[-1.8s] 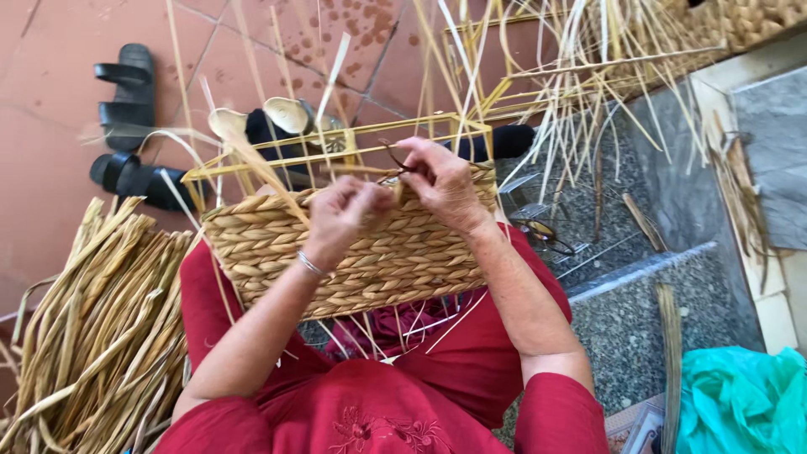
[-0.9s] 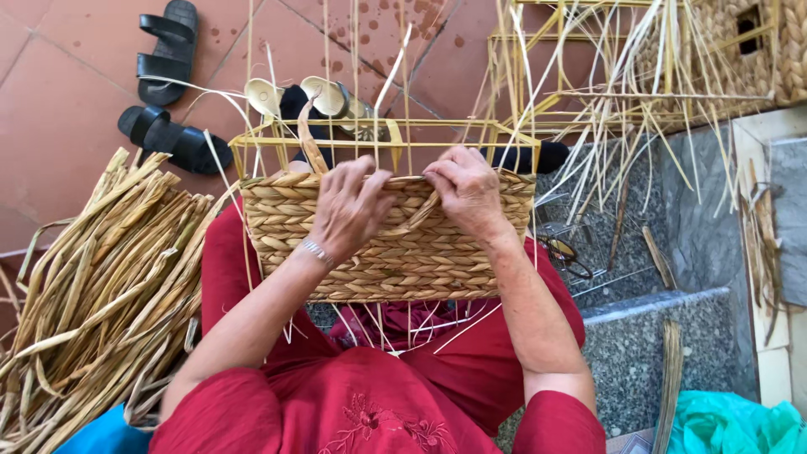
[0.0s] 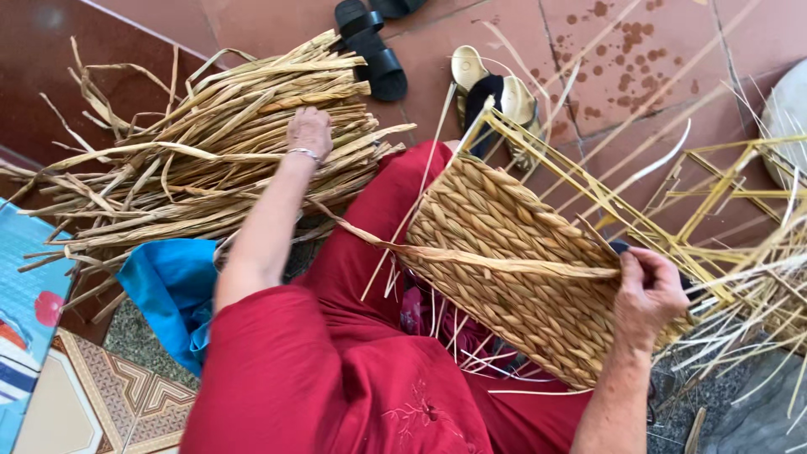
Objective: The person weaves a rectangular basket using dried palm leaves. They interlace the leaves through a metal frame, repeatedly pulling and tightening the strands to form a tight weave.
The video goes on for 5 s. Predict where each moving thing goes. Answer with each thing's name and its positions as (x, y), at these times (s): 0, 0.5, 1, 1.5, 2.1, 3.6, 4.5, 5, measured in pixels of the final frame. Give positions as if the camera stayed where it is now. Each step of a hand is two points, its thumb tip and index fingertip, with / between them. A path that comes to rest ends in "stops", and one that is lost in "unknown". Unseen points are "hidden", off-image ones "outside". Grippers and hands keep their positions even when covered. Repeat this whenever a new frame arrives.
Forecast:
woven rectangular basket on metal frame: (530, 265) (535, 261) (580, 274) (574, 267) (575, 272) (585, 279) (584, 274) (577, 275)
long dried palm leaf strand: (467, 261) (478, 258) (606, 267) (425, 236) (459, 232) (603, 136) (504, 187) (565, 180)
pale dried palm leaf strand: hidden (292, 127) (513, 195) (528, 182) (526, 190) (555, 248) (579, 205) (531, 182)
left hand: (329, 124)/(330, 122) (333, 112)/(331, 105) (594, 255)/(615, 241) (638, 256)/(639, 243) (558, 247)/(561, 241) (604, 220)/(642, 202) (555, 232)/(571, 224) (603, 243)/(625, 236)
right hand: (628, 250)/(635, 250) (629, 257)/(639, 254) (660, 267)/(667, 267) (657, 275)/(666, 276) (660, 250)/(659, 241) (641, 255)/(643, 252) (644, 258)/(655, 239) (650, 243)/(678, 242)

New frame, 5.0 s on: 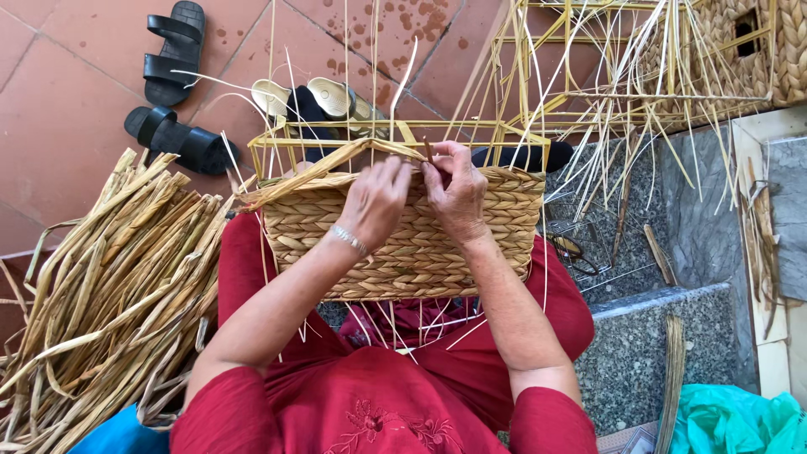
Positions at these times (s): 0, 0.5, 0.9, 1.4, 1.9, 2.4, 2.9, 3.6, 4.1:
long dried palm leaf strand: (322, 166) (323, 165) (375, 197) (448, 216) (433, 216) (441, 213) (463, 214) (474, 212) (441, 177)
pale dried palm leaf strand: (296, 189) (297, 190) (292, 189) (291, 192) (299, 191) (294, 214) (274, 232) (266, 244) (259, 243)
left hand: (400, 186)/(408, 169) (399, 166)/(400, 167) (408, 170)/(415, 155) (399, 164)/(406, 159) (399, 164)/(394, 159) (374, 172)/(364, 152) (402, 171)/(393, 144) (361, 174)/(362, 161) (349, 177)/(351, 175)
right hand: (426, 161)/(438, 146) (416, 164)/(421, 155) (407, 166)/(416, 167) (445, 149)/(445, 136) (418, 173)/(420, 156) (415, 163)/(419, 154) (422, 162)/(422, 153) (419, 174)/(422, 156) (424, 174)/(427, 159)

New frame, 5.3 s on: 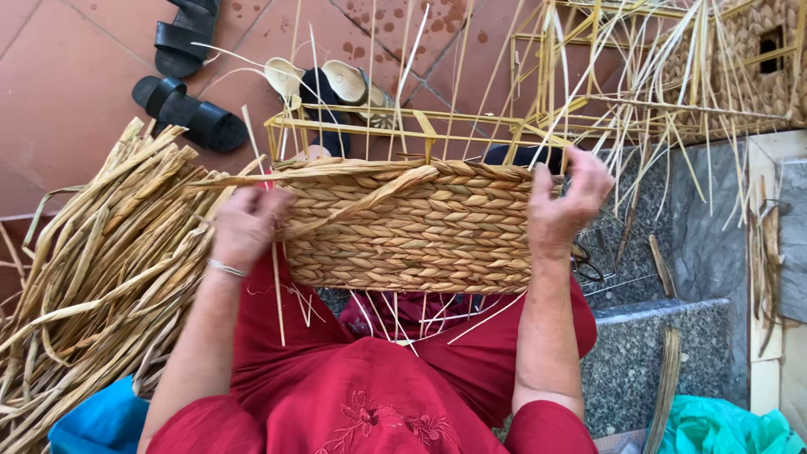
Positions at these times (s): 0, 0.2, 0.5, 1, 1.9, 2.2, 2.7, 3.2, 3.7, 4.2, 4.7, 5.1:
pale dried palm leaf strand: (322, 222) (328, 211) (337, 164) (370, 69) (369, 199) (366, 187) (318, 83) (320, 84) (361, 201) (362, 192) (340, 104) (334, 97)
left hand: (278, 192)/(275, 194) (321, 221)/(317, 210) (323, 168)/(332, 157) (412, 140)/(400, 131) (354, 159)/(361, 132) (366, 199)/(353, 186) (374, 177)/(381, 163) (360, 128)/(373, 141) (346, 162)/(345, 133) (346, 210)/(332, 180) (369, 168)/(371, 142) (341, 142)/(353, 151)
right hand: (531, 162)/(551, 151) (443, 177)/(437, 157) (415, 168)/(411, 154) (430, 165)/(427, 153) (417, 160)/(419, 141) (420, 142)/(428, 132) (408, 152)/(409, 148) (415, 151)/(413, 145) (402, 159)/(403, 156) (402, 148)/(390, 141) (395, 159)/(392, 151) (395, 154)/(395, 146)

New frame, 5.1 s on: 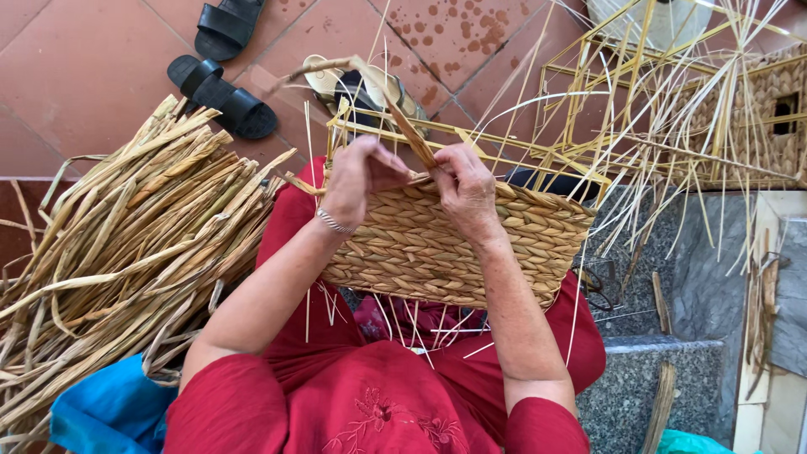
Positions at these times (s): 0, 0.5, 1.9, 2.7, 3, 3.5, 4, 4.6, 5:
woven rectangular basket on metal frame: (454, 232) (452, 231) (446, 229) (445, 234) (432, 233) (418, 231) (409, 228) (417, 223) (433, 232)
pale dried palm leaf strand: (385, 101) (373, 203) (352, 141) (325, 135) (242, 167) (323, 190) (318, 185) (328, 181) hidden
tan dried palm leaf strand: hidden hidden hidden hidden hidden hidden (170, 265) (162, 259) (256, 187)
left hand: (382, 145)/(392, 156) (363, 176)/(357, 162) (393, 158)/(394, 130) (357, 164)/(378, 175) (346, 167)/(336, 147) (236, 178)/(236, 177) (235, 207)/(232, 209) (244, 170)/(243, 166) (385, 171)/(376, 163)
right hand: (433, 165)/(435, 159) (417, 165)/(418, 164) (419, 160)/(416, 154) (401, 157)/(400, 151) (386, 171)/(388, 164) (391, 167)/(396, 164) (391, 164)/(395, 161) (392, 170)/(396, 165) (396, 181)/(395, 177)

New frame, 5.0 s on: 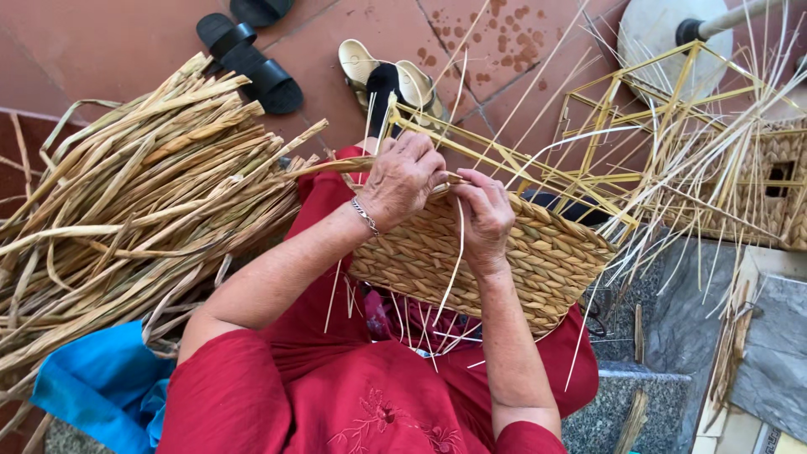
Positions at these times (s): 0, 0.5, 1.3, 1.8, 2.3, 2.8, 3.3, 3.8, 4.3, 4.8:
woven rectangular basket on metal frame: (482, 246) (488, 242) (494, 244) (496, 246) (495, 243) (498, 243) (496, 245) (489, 243) (494, 245) (496, 247)
tan dried palm leaf strand: (315, 169) (316, 162) (321, 164) (325, 164) (403, 185) (392, 181) (397, 156) (323, 73) (351, 93) (380, 198)
left hand: (445, 178)/(439, 169) (434, 183)/(441, 170) (416, 177)/(434, 166) (431, 141)/(432, 142) (399, 166)/(399, 143) (383, 180)/(375, 163) (383, 150)/(387, 140) (415, 159)/(410, 161) (390, 177)/(397, 176) (390, 164)/(387, 152)
right hand: (454, 189)/(455, 186) (461, 167)/(471, 162) (454, 172)/(453, 160) (462, 167)/(462, 159) (443, 170)/(445, 167) (442, 155)/(443, 151) (429, 176)/(430, 162) (445, 170)/(443, 158) (431, 162)/(432, 151) (434, 159)/(436, 162)

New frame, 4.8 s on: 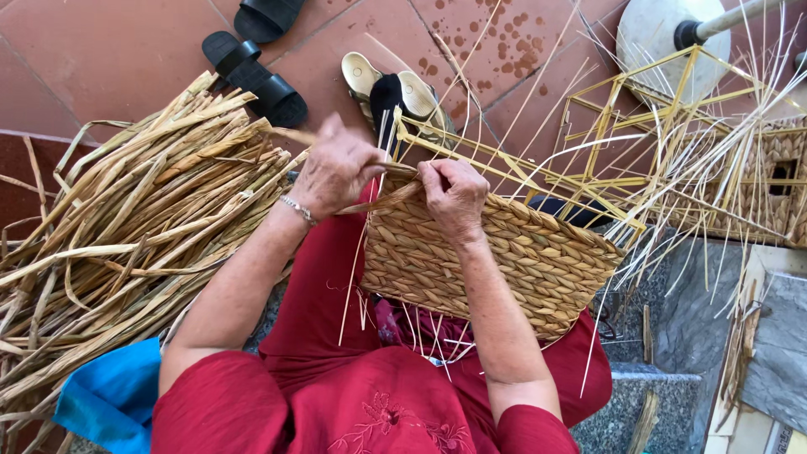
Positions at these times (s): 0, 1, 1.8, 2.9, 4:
woven rectangular basket on metal frame: (489, 250) (480, 244) (479, 241) (481, 241) (466, 246)
tan dried palm leaf strand: (372, 204) (296, 146) (373, 173) (375, 171) (307, 184)
left hand: (381, 170)/(378, 158) (390, 162)/(396, 149) (371, 153)/(360, 141) (375, 146)/(380, 143) (400, 187)/(411, 173)
right hand: (424, 164)/(426, 167) (416, 161)/(419, 157) (393, 163)/(401, 146) (411, 169)/(410, 160) (396, 173)/(405, 148)

